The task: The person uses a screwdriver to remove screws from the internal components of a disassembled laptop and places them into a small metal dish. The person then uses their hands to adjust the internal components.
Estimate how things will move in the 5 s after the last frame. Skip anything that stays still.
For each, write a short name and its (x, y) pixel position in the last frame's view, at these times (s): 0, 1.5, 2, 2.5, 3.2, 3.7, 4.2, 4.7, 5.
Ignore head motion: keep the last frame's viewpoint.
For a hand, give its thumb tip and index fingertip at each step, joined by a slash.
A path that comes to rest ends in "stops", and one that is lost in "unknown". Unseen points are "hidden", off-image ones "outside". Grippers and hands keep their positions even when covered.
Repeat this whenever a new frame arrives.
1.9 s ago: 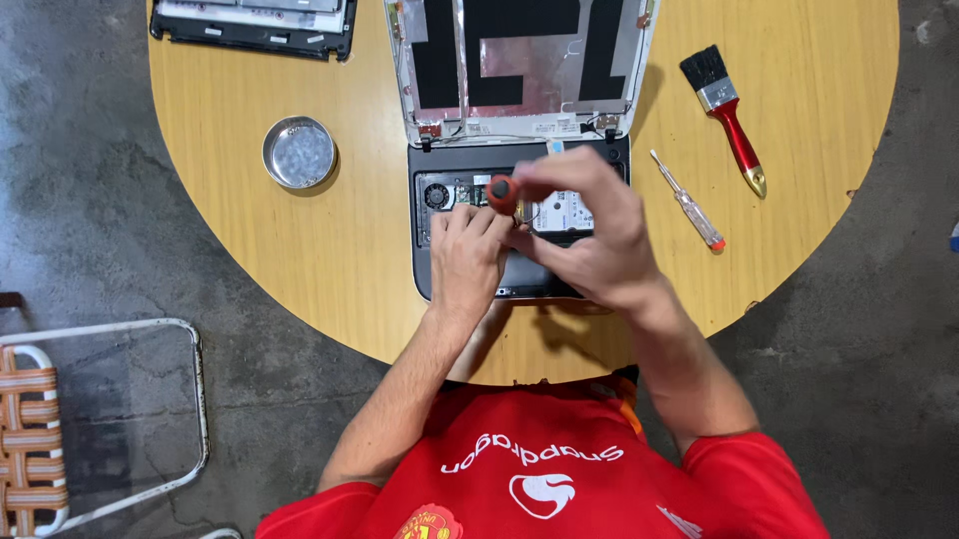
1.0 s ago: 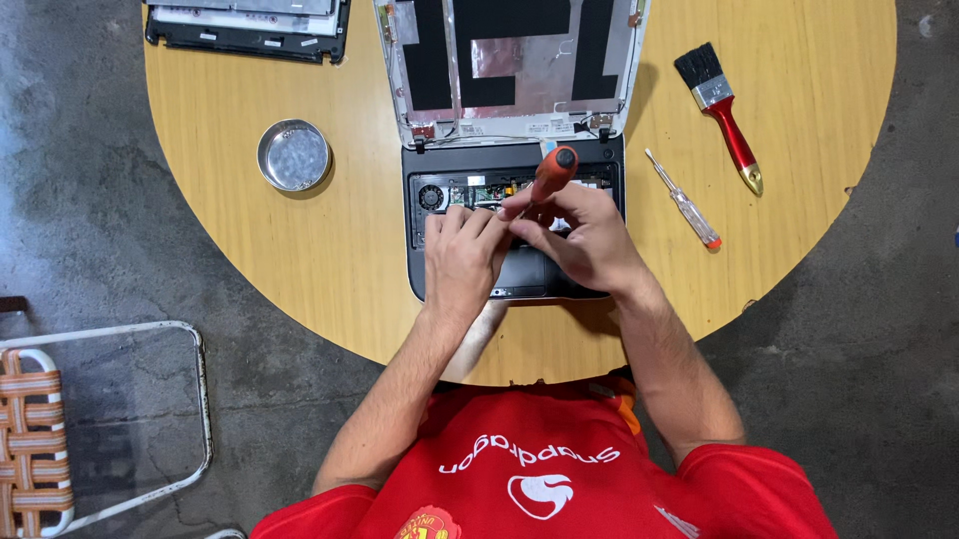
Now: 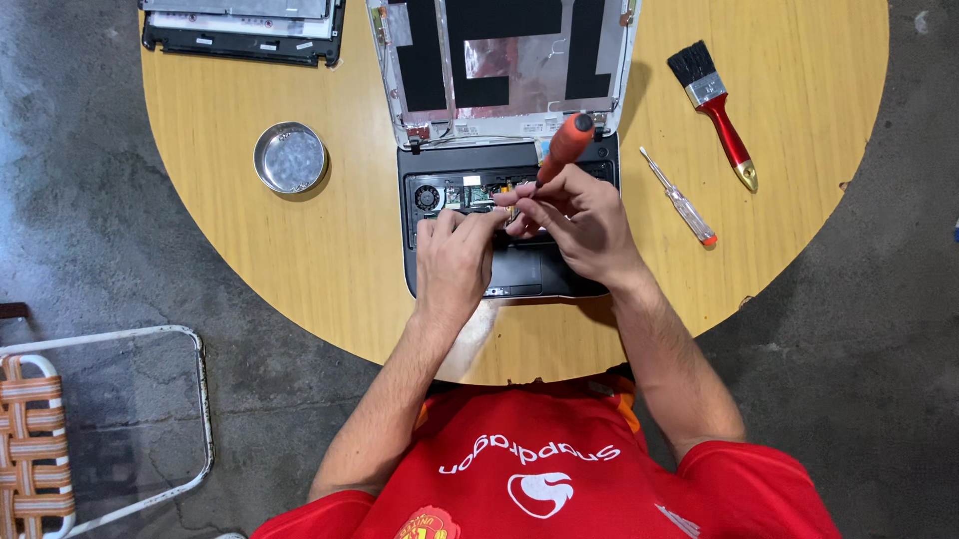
orange-handled screwdriver: (550, 168) (602, 144) (559, 142) (427, 176) (376, 180) (377, 182) (496, 168) (679, 176) (678, 167)
tiny screw: hidden (491, 247) (433, 247) (301, 210) hidden hidden hidden hidden hidden
left hand: (491, 232)/(508, 217) (492, 251)/(487, 242) (431, 249)/(426, 244) (302, 212)/(293, 212) (258, 134)/(251, 133) (238, 116)/(224, 109) (292, 213)/(287, 204) (416, 229)/(394, 204) (419, 234)/(401, 203)
right hand: (522, 203)/(522, 197) (581, 171)/(580, 159) (540, 176)/(535, 163) (427, 224)/(417, 222) (383, 227)/(373, 233) (384, 228)/(377, 234) (477, 208)/(466, 206) (633, 199)/(624, 187) (630, 185)/(629, 184)

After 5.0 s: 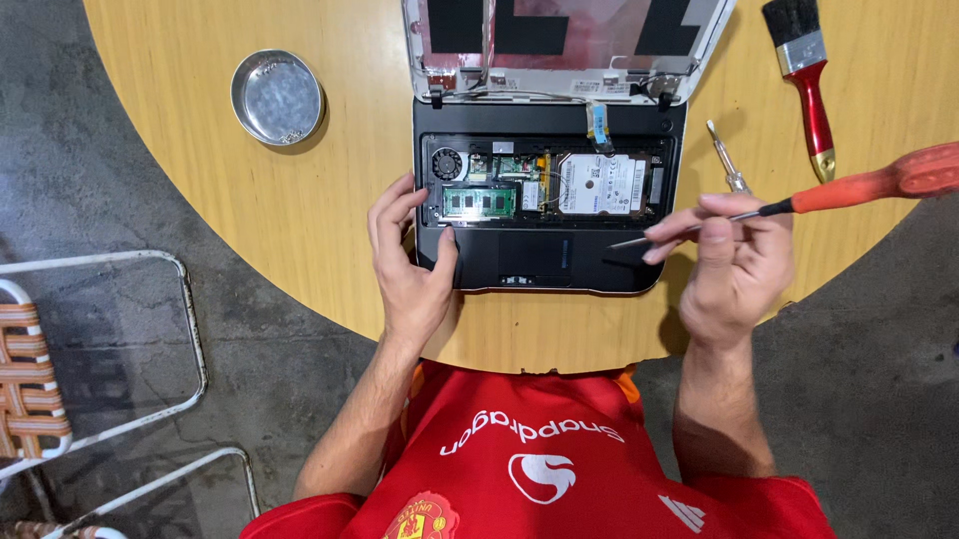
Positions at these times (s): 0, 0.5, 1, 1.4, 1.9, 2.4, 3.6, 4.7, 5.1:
orange-handled screwdriver: (787, 207) (757, 181) (795, 185) (861, 189) (868, 163) (804, 140) (764, 134) stops
small clear tester screwdriver: (733, 175) (733, 175) (733, 175) (733, 175) (733, 175) (738, 220) (736, 244) stops
left hand: (444, 232)/(425, 195) (453, 230)/(437, 198) (537, 209)/(550, 169) (546, 203)/(551, 179) (548, 206)/(548, 183) (551, 208)/(547, 182) (546, 220)/(537, 172) (538, 208)/(523, 166) (533, 213)/(515, 166)
right hand: (719, 217)/(712, 209) (654, 192)/(646, 176) (727, 214)/(719, 197) (799, 209)/(789, 200) (821, 185)/(817, 167) (792, 170)/(794, 153) (557, 206)/(558, 211) (571, 209)/(562, 210) (578, 207)/(577, 220)

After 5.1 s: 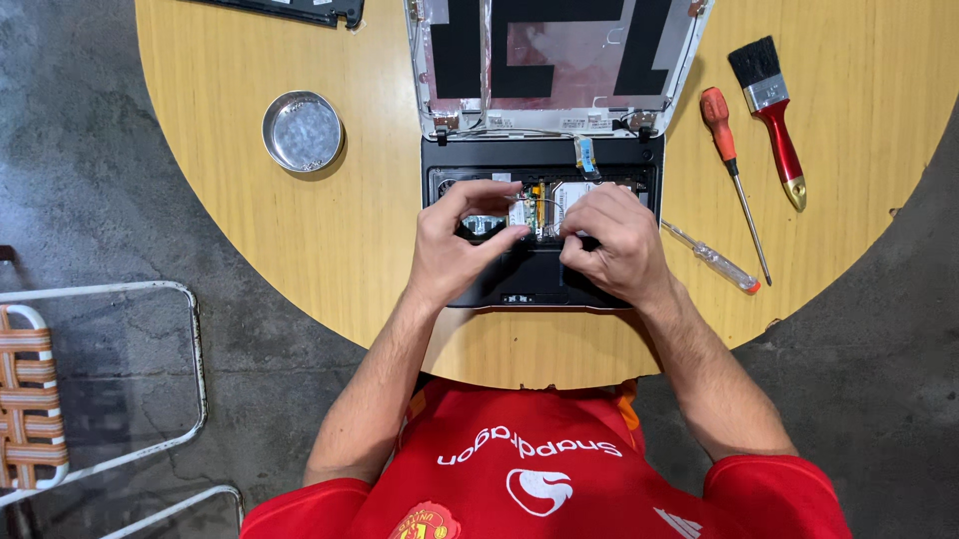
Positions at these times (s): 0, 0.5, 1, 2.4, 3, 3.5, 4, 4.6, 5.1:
small wireless card with white label: (520, 214) (504, 237) (460, 246) (613, 247) (855, 179) (843, 79) outside stops
left hand: (524, 228)/(507, 186) (509, 250)/(489, 221) (425, 250)/(404, 231) (621, 251)/(632, 244) (831, 223)/(854, 159) (797, 256)/(822, 196) (830, 250)/(857, 215) (543, 242)/(561, 224) (448, 254)/(470, 241)
right hand: (566, 226)/(565, 237) (519, 237)/(519, 210) (460, 236)/(444, 245) (618, 259)/(628, 230) (875, 172)/(899, 166) (866, 79)/(894, 71) (882, 0)/outside (719, 240)/(737, 226) (699, 222)/(714, 219)

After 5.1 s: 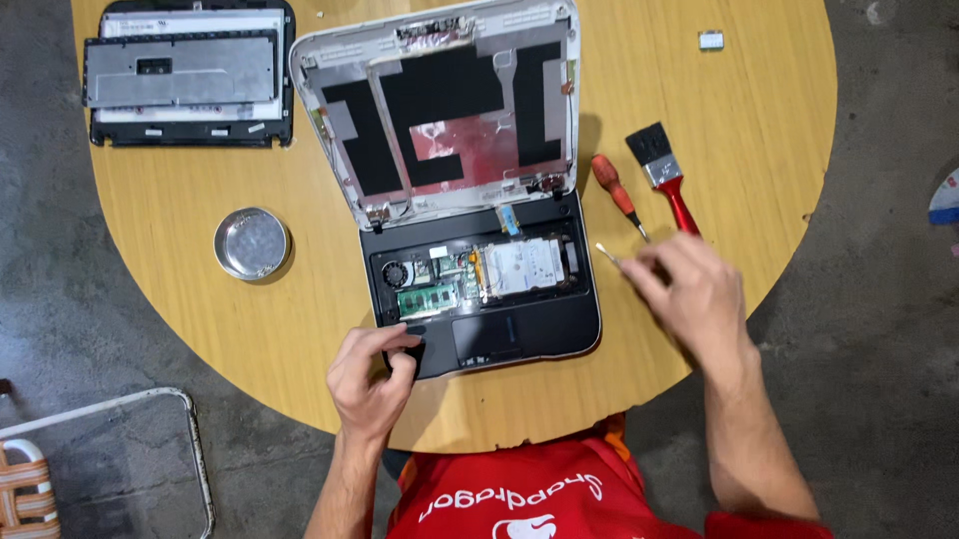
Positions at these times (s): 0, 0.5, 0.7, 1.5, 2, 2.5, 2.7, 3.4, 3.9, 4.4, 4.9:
orange-handled screwdriver: (634, 219) (625, 199) (676, 187) (510, 268) (482, 300) (478, 295) (466, 316) (473, 320) (468, 326) (473, 298) (458, 301)
left hand: (393, 342)/(408, 330) (401, 355)/(393, 342) (457, 376)/(419, 333) (470, 370)/(438, 324) (469, 374)/(439, 329) (459, 374)/(434, 302) (453, 351)/(463, 311) (468, 319)/(445, 325) (470, 339)/(460, 337) (464, 324)/(471, 308) (472, 317)/(452, 319)
right hand: (625, 267)/(638, 262) (620, 204)/(643, 206) (675, 190)/(683, 188) (491, 280)/(492, 260) (467, 308)/(463, 288) (468, 333)/(454, 297) (477, 321)/(459, 301) (445, 322)/(467, 326) (454, 325)/(467, 333) (467, 304)/(468, 300) (460, 308)/(464, 311)

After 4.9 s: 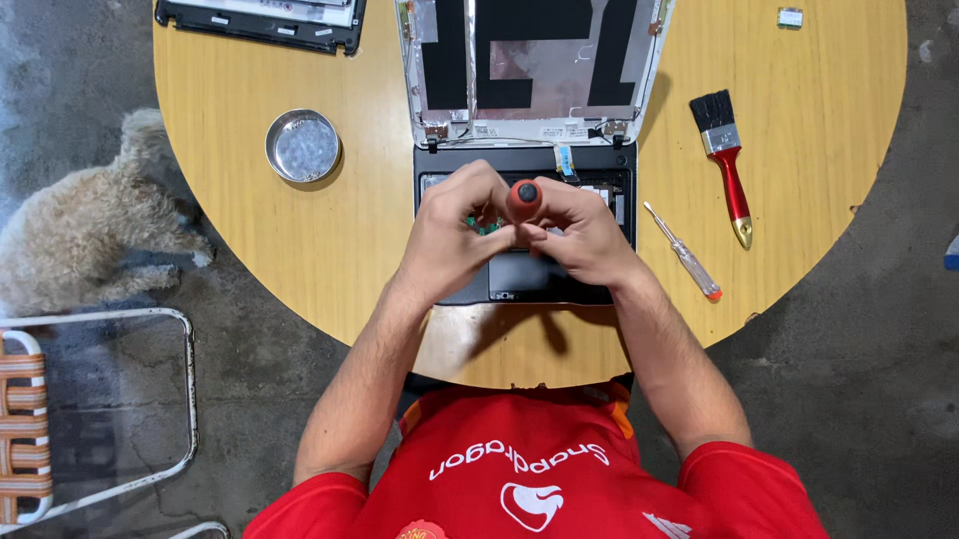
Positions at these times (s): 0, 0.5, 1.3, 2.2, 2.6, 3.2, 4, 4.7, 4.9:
orange-handled screwdriver: (523, 204) (521, 217) (538, 199) (637, 146) (631, 144) (584, 139) (573, 158) (595, 148) (655, 143)
left hand: (534, 222)/(515, 219) (533, 236)/(517, 229) (540, 231)/(526, 202) (507, 258)/(505, 242) (497, 249)/(500, 241) (433, 235)/(434, 236) (282, 166)/(273, 168) (276, 173)/(279, 176) (340, 209)/(345, 211)
right hand: (515, 223)/(518, 227) (508, 250)/(512, 232) (511, 227)/(514, 233) (575, 191)/(563, 181) (571, 188)/(559, 179) (545, 190)/(533, 187) (537, 201)/(532, 197) (549, 194)/(545, 189) (595, 181)/(592, 176)

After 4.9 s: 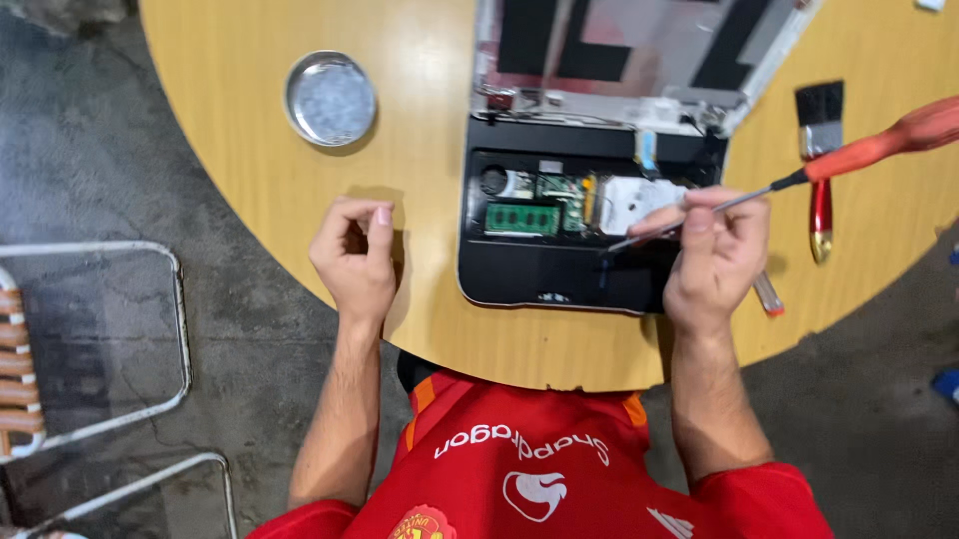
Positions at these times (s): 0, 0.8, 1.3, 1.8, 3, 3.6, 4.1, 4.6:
orange-handled screwdriver: (794, 178) (855, 221) (890, 247) (810, 267) (792, 296) (767, 290) (798, 293) (782, 289)
left hand: (385, 205)/(390, 205) (506, 231)/(500, 224) (514, 232)/(510, 221) (528, 236)/(531, 224) (808, 320)/(816, 299) (781, 305)/(778, 296) (810, 308)/(835, 308) (782, 301)/(788, 284)
right hand: (705, 211)/(697, 200) (726, 229)/(719, 214) (776, 238)/(772, 226) (739, 256)/(736, 253) (743, 285)/(751, 291) (698, 275)/(716, 263) (715, 271)/(727, 279) (719, 271)/(729, 281)

